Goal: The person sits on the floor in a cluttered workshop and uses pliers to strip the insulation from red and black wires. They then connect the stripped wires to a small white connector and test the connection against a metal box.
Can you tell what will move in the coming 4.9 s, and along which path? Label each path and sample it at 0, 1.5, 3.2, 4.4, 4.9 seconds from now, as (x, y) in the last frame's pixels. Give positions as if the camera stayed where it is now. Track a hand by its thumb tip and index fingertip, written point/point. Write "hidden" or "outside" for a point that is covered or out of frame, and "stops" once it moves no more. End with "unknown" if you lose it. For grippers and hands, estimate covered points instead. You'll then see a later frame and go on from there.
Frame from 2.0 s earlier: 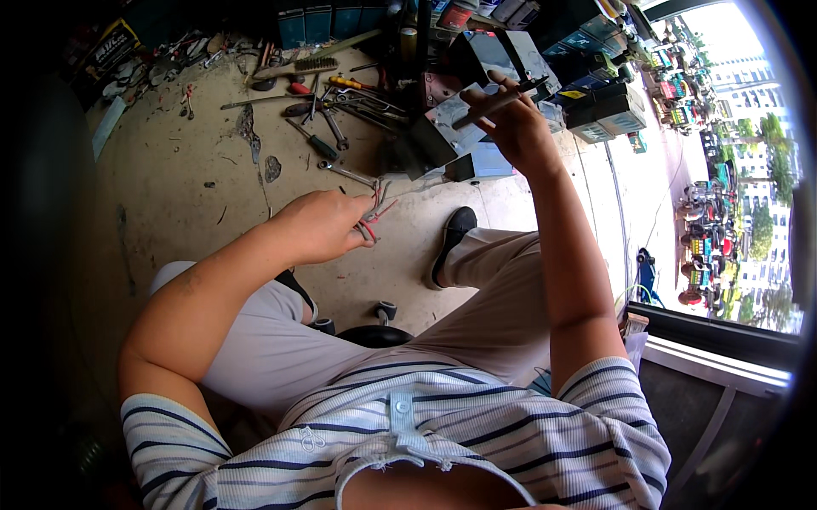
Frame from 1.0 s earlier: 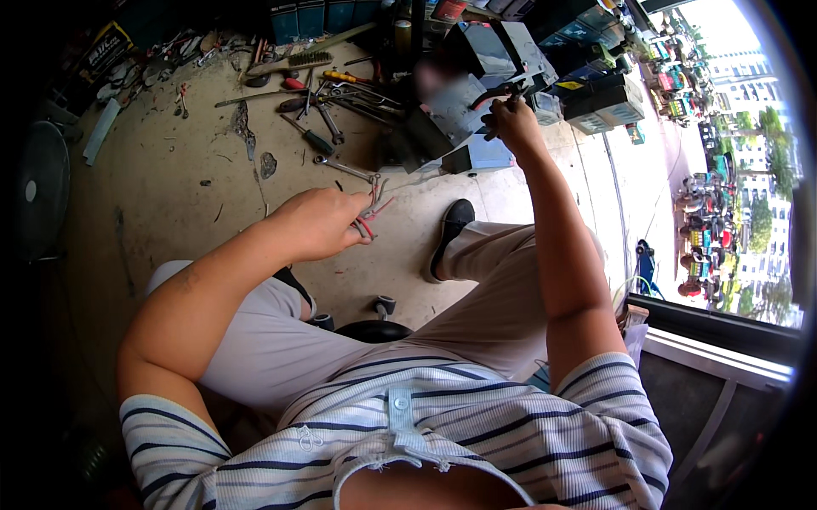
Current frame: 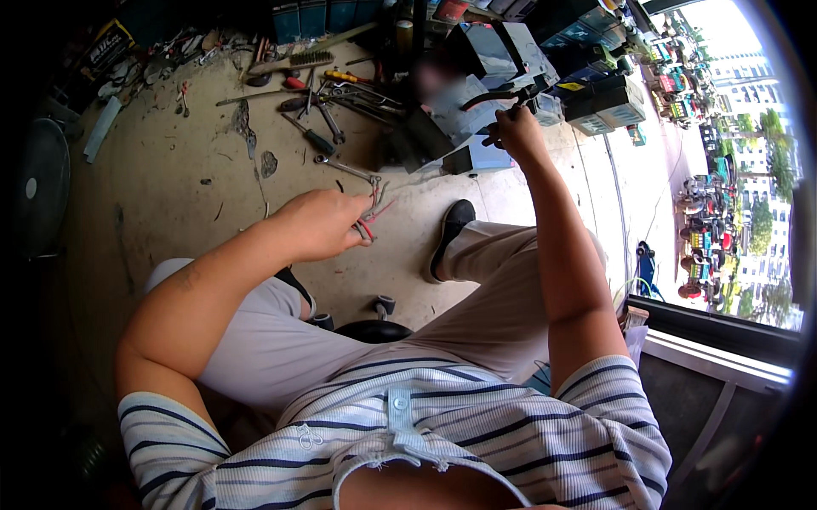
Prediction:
right hand: (497, 114)/(502, 117) (490, 108)/(497, 106) (475, 120)/(488, 102) (480, 112)/(484, 97) (474, 110)/(481, 98)

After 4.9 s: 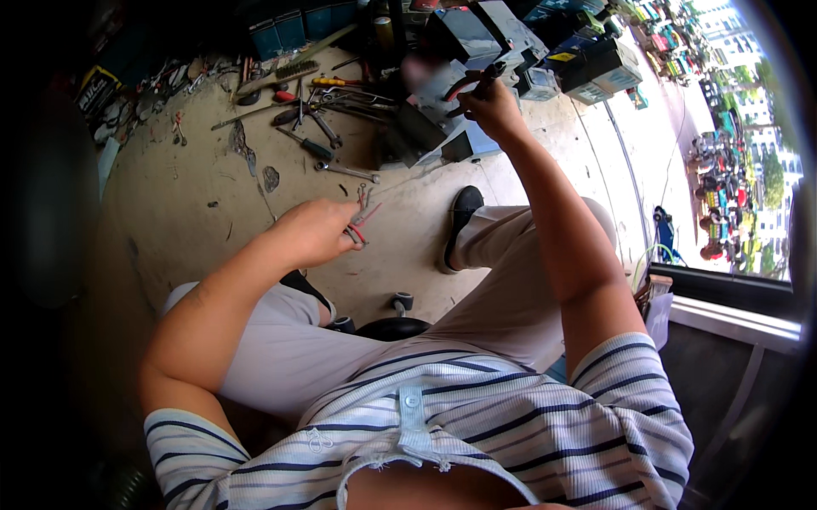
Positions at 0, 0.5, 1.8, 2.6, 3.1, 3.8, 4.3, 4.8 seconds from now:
red-handled cutting pliers: (475, 84) (468, 74) (435, 69) (445, 71) (447, 72) (450, 69) (453, 70) (435, 68)
bunch of short red and black wires: (360, 219) (382, 155) (384, 127) (398, 64) (403, 64) (397, 59) (400, 59) (388, 56)
left hand: (357, 245)/(345, 225) (393, 172)/(373, 164) (416, 82)/(401, 96) (420, 63)/(410, 74) (432, 68)/(423, 78) (416, 60)/(409, 71) (419, 58)/(409, 70) (407, 55)/(401, 68)
right hand: (459, 95)/(465, 81) (458, 79)/(460, 78) (429, 84)/(434, 75) (436, 74)/(440, 68) (440, 70)/(449, 66) (452, 62)/(464, 54) (462, 60)/(462, 48) (460, 42)/(452, 38)

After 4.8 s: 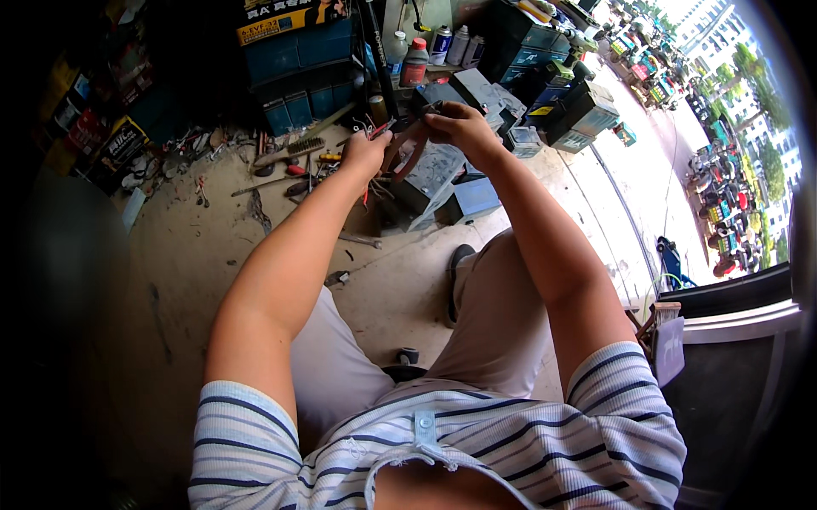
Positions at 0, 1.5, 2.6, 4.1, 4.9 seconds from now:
red-handled cutting pliers: (411, 140) (395, 135) (380, 143) (389, 136) (382, 138)
bunch of short red and black wires: (374, 133) (365, 217) (363, 224) (327, 121) (333, 125)
left hand: (389, 130)/(386, 142) (383, 132)/(407, 138) (365, 143)/(387, 153) (348, 128)/(356, 135) (355, 122)/(373, 136)
right hand: (428, 114)/(423, 112) (409, 100)/(400, 95) (404, 101)/(389, 103) (390, 122)/(366, 106) (375, 127)/(361, 115)

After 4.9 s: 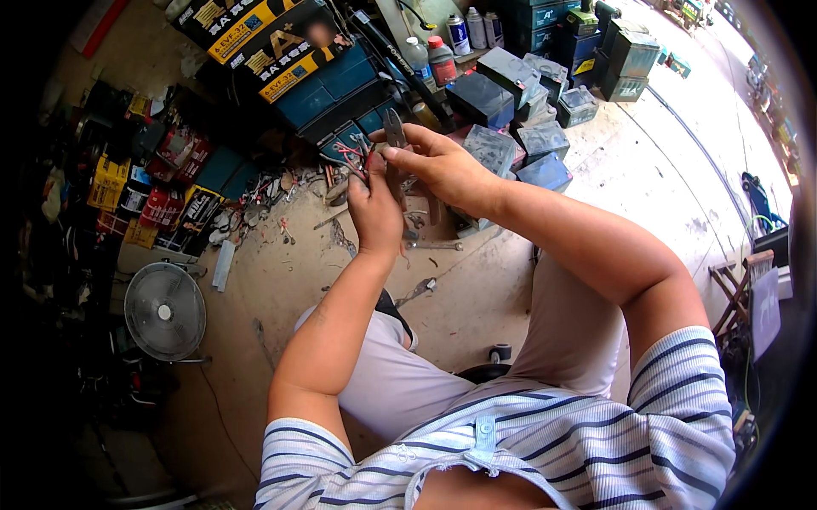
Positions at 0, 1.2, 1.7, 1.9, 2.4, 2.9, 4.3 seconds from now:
red-handled cutting pliers: (402, 159) (380, 196) (381, 194) (383, 194) (385, 191) (385, 193) (410, 171)
bunch of short red and black wires: (356, 161) (424, 249) (425, 245) (426, 243) (427, 242) (425, 244) (382, 178)
left hand: (372, 152)/(399, 158) (388, 164)/(419, 175) (382, 169)/(413, 163) (380, 171)/(410, 161) (390, 173)/(413, 164) (386, 176)/(415, 164) (387, 167)/(403, 179)
right hand: (388, 153)/(378, 143) (385, 198)/(375, 153) (380, 223)/(381, 161) (382, 227)/(384, 162) (387, 224)/(384, 163) (389, 220)/(385, 164) (409, 141)/(407, 139)

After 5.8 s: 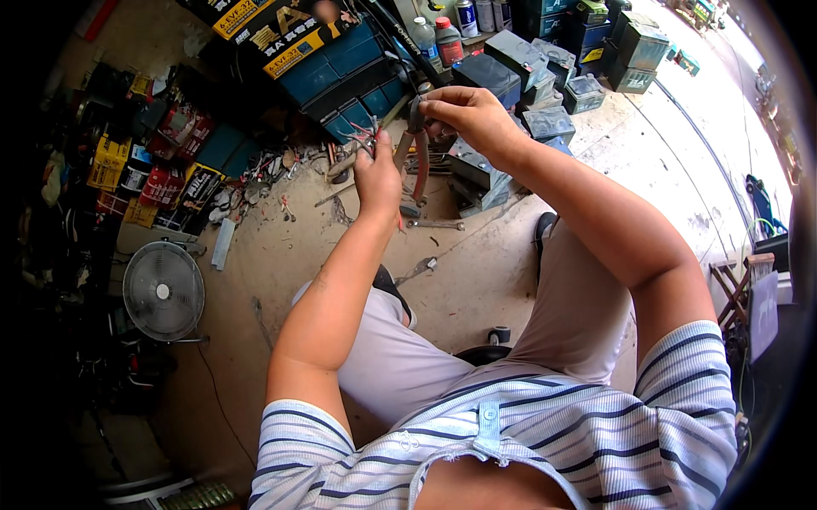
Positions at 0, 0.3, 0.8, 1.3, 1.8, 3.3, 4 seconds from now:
red-handled cutting pliers: (415, 143) (419, 145) (423, 152) (420, 152) (413, 151) (417, 148) (356, 125)
bunch of short red and black wires: (368, 138) (386, 149) (414, 217) (414, 217) (414, 216) (410, 211) (370, 184)
left hand: (382, 132)/(393, 145) (397, 137)/(409, 154) (420, 143)/(442, 163) (414, 143)/(435, 156) (408, 140)/(434, 164) (405, 137)/(432, 158) (349, 111)/(376, 125)
right hand: (426, 107)/(418, 108) (427, 107)/(420, 108) (426, 111)/(419, 111) (424, 112)/(415, 111) (418, 117)/(410, 115) (425, 114)/(421, 115) (483, 161)/(481, 157)

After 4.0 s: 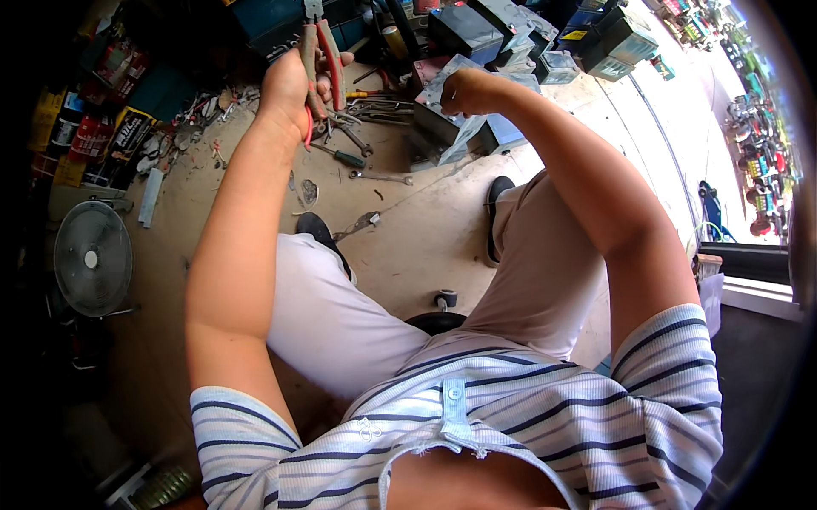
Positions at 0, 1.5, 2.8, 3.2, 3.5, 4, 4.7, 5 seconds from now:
red-handled cutting pliers: (320, 54) (368, 54) (403, 218) (370, 205) (371, 205) (371, 205) hidden hidden
bunch of short red and black wires: (325, 125) (332, 58) (426, 145) (393, 103) (378, 109) (359, 115) (411, 146) (409, 148)
dark green-handled screwdriver: (341, 156) (341, 156) (341, 156) (341, 156) (341, 156) (343, 177) (542, 33) (540, 32)
left hand: (314, 37)/(343, 56) (355, 49)/(367, 61) (411, 211)/(405, 195) (366, 213)/(377, 161) (348, 189)/(348, 159) (335, 160)/(328, 153) (393, 182)/(386, 170) (389, 182)/(388, 169)
right hand: (450, 114)/(448, 110) (364, 115)/(375, 105) (419, 229)/(431, 228) (382, 211)/(390, 208) (359, 169)/(359, 162) (362, 180)/(368, 177) (545, 39)/(561, 44) (547, 38)/(561, 40)

